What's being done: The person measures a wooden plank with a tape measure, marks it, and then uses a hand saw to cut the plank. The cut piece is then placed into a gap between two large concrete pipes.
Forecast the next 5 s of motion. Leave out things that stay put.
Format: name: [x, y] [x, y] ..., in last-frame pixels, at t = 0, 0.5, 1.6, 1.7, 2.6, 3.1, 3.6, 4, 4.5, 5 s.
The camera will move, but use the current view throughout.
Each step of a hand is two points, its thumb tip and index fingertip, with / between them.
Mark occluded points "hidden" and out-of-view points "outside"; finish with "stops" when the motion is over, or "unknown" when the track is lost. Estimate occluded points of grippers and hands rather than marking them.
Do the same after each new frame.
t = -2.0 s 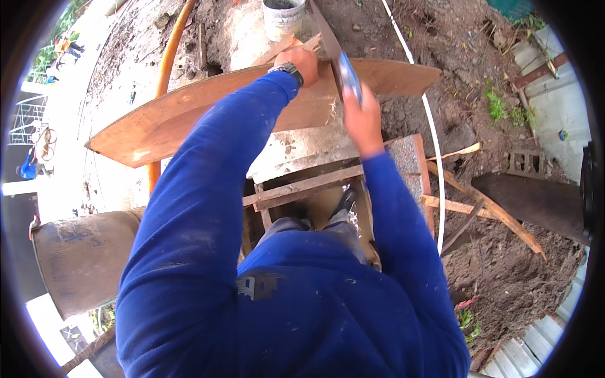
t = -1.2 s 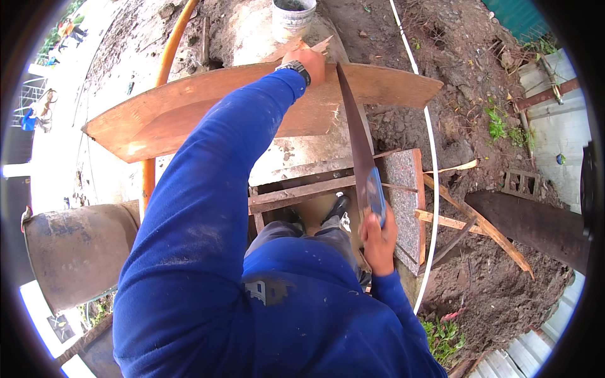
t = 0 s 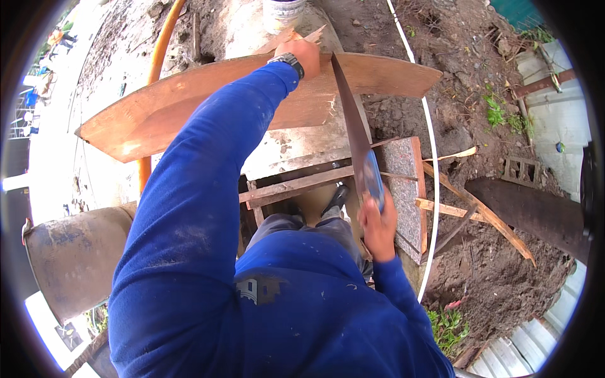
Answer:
hand saw with blue handle: [360, 144] [349, 109] [337, 54] [346, 89] [349, 109] [359, 168] [352, 135] [337, 47] [341, 81] [337, 57]
left hand: [315, 64]/[309, 54] [311, 64]/[306, 54] [313, 67]/[309, 62] [311, 64]/[308, 58] [312, 71]/[306, 65] [315, 67]/[311, 56] [312, 63]/[310, 59] [316, 78]/[311, 71] [311, 65]/[309, 59] [312, 66]/[308, 59]
right hand: [367, 188]/[366, 170] [354, 145]/[356, 135] [342, 81]/[347, 81] [349, 126]/[353, 120] [350, 130]/[359, 120] [363, 212]/[365, 194] [355, 176]/[357, 166] [337, 75]/[339, 76] [350, 108]/[346, 101] [346, 84]/[343, 89]

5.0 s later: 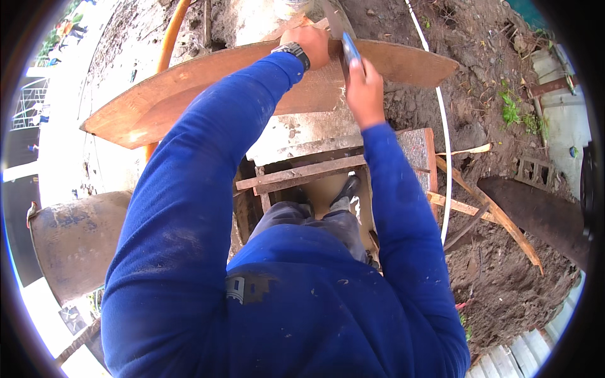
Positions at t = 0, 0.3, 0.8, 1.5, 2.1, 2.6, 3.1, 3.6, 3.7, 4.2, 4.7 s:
hand saw with blue handle: [345, 40] [357, 116] [349, 69] [352, 97] [349, 85] [340, 49] [345, 49] [351, 114] [361, 133] [350, 92] [348, 62]
large plywood board: [189, 90] [194, 88] [192, 88] [190, 90] [191, 89] [184, 97] [200, 79] [289, 73] [291, 74] [200, 74] [197, 73]
left hand: [321, 49]/[316, 43] [319, 46]/[317, 39] [324, 54]/[319, 41] [320, 49]/[316, 40] [318, 49]/[312, 39] [318, 54]/[315, 47] [323, 51]/[317, 38] [320, 40]/[313, 23] [319, 38]/[313, 22] [319, 36]/[316, 29] [320, 39]/[319, 32]
right hand: [355, 67]/[353, 72] [375, 164]/[368, 148] [357, 92]/[354, 88] [363, 136]/[361, 126] [358, 116]/[357, 106] [351, 81]/[350, 73] [348, 73]/[349, 62] [361, 155]/[360, 140] [373, 187]/[369, 170] [364, 139]/[362, 127] [353, 83]/[352, 79]

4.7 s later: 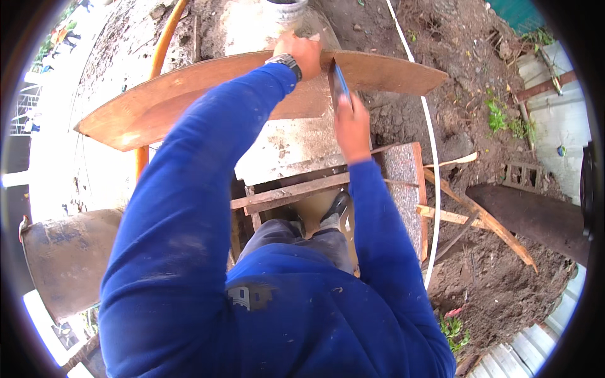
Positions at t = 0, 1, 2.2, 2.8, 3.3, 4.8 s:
hand saw with blue handle: [338, 82] [339, 106] [340, 116] [344, 122] [350, 145] [336, 87]
right hand: [343, 103]/[342, 99] [345, 137]/[345, 127] [355, 147]/[349, 136] [357, 160]/[353, 148] [361, 185]/[359, 170] [340, 114]/[338, 108]

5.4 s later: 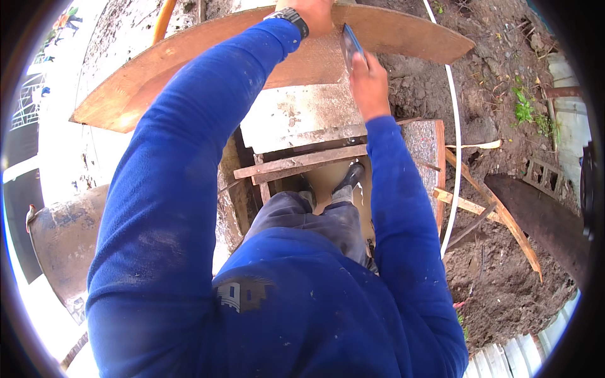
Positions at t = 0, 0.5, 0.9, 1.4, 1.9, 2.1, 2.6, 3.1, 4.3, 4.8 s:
hand saw with blue handle: [350, 45] [359, 98] [355, 101] [351, 54] [350, 53] [350, 65] [349, 60] [365, 103] [369, 111] [375, 113]
large plywood board: [170, 59] [175, 57] [178, 58] [177, 62] [177, 63] [181, 61] [183, 64] [185, 68] [191, 69] [197, 62]
right hand: [357, 66]/[355, 61] [374, 137]/[370, 123] [369, 150]/[369, 133] [357, 69]/[355, 67] [360, 72]/[354, 72] [357, 93]/[355, 86] [360, 79]/[356, 74] [384, 143]/[378, 134] [387, 152]/[379, 139] [389, 154]/[383, 139]

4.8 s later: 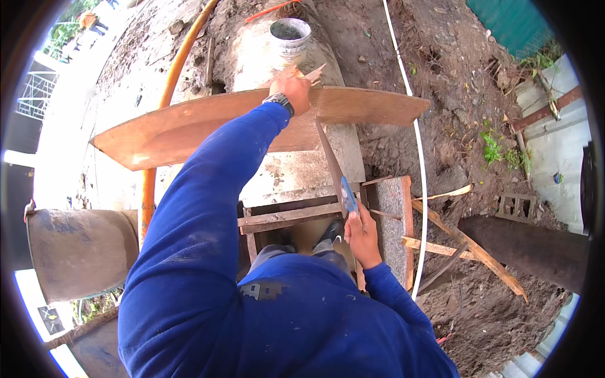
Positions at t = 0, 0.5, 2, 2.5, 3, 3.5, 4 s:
hand saw with blue handle: [338, 175] [330, 162] [342, 190] [351, 166] [409, 197] [406, 178] [375, 97]
large plywood board: [203, 121] [183, 135] [225, 19] outside outside [400, 50] [400, 50]
small plywood piece: hidden [363, 107] [396, 145] stops
right hand: [348, 207]/[346, 196] [340, 191]/[338, 179] [340, 218]/[350, 207] [354, 197]/[363, 188] [403, 214]/[410, 206] [406, 202]/[410, 192] [372, 136]/[377, 119]

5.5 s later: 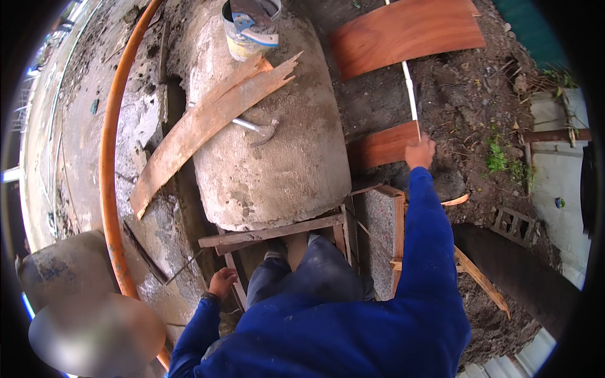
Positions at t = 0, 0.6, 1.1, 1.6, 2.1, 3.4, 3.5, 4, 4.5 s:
small plywood piece: [383, 146] [380, 149] [383, 196] [167, 249] [171, 235] [148, 254] stops
left hand: [235, 276]/[235, 272] [254, 276]/[250, 271] [251, 271]/[248, 265] [140, 281]/[137, 276] [131, 293]/[132, 294] stops
right hand: [409, 141]/[423, 131] [399, 140]/[402, 138] [469, 124]/[459, 112] [205, 181]/[208, 165] [190, 196]/[192, 192] [167, 233]/[165, 226] stops

